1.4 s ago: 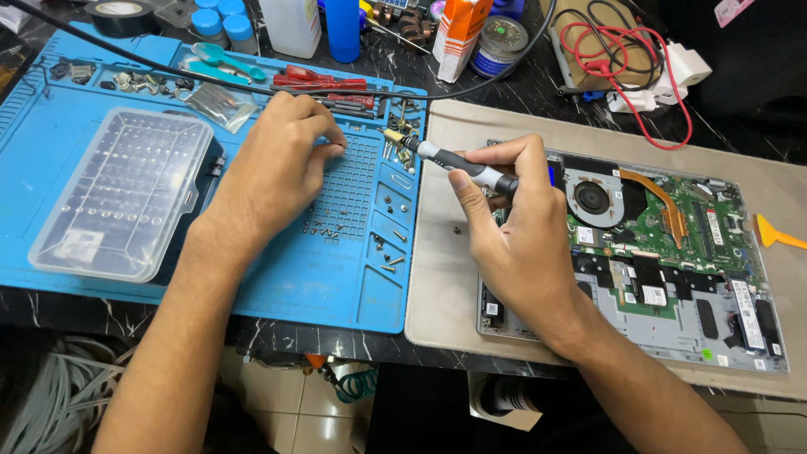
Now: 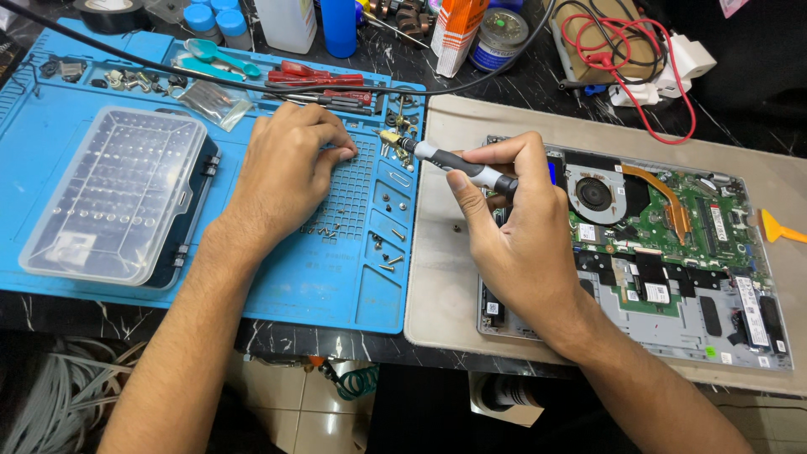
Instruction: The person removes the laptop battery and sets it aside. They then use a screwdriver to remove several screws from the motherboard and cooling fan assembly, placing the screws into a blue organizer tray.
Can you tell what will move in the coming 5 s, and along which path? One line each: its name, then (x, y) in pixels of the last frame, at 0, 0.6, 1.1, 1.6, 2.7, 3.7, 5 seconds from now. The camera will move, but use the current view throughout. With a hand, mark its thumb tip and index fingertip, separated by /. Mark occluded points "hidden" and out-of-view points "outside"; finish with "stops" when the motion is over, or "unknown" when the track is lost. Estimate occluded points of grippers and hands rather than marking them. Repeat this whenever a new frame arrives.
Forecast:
left hand: (346, 152)/(351, 154) (345, 158)/(352, 155) (355, 160)/(359, 156) (349, 150)/(354, 149) (293, 151)/(346, 131) (318, 166)/(305, 158) (323, 148)/(317, 151)

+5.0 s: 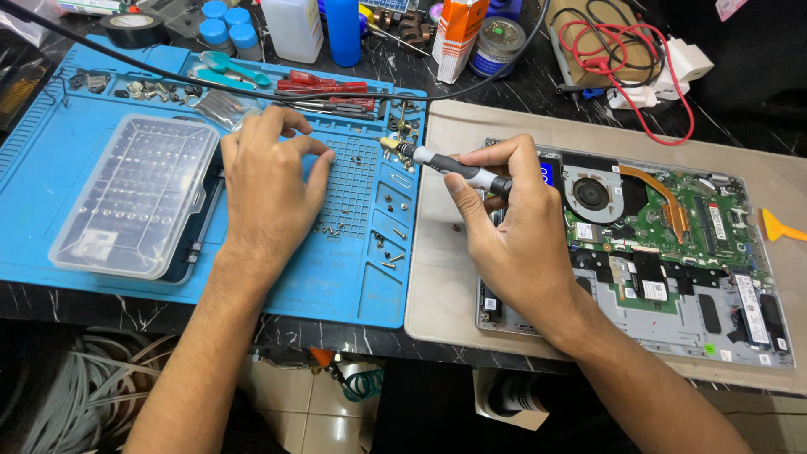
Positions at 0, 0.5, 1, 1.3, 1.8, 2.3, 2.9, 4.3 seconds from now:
grey and black precision screwdriver: (445, 164) (450, 162) (647, 241) (789, 304) (804, 322) (715, 320) (709, 327) (463, 167)
left hand: (329, 153)/(323, 155) (305, 148)/(332, 137) (549, 238)/(556, 213) (708, 301)/(704, 285) (741, 315)/(746, 303) (638, 308)/(649, 303) (642, 300)/(650, 291) (338, 142)/(341, 143)
right hand: (452, 179)/(468, 163) (455, 177)/(472, 163) (667, 241)/(674, 234) outside outside (730, 319)/(746, 323) (723, 334)/(740, 332) (465, 175)/(500, 180)

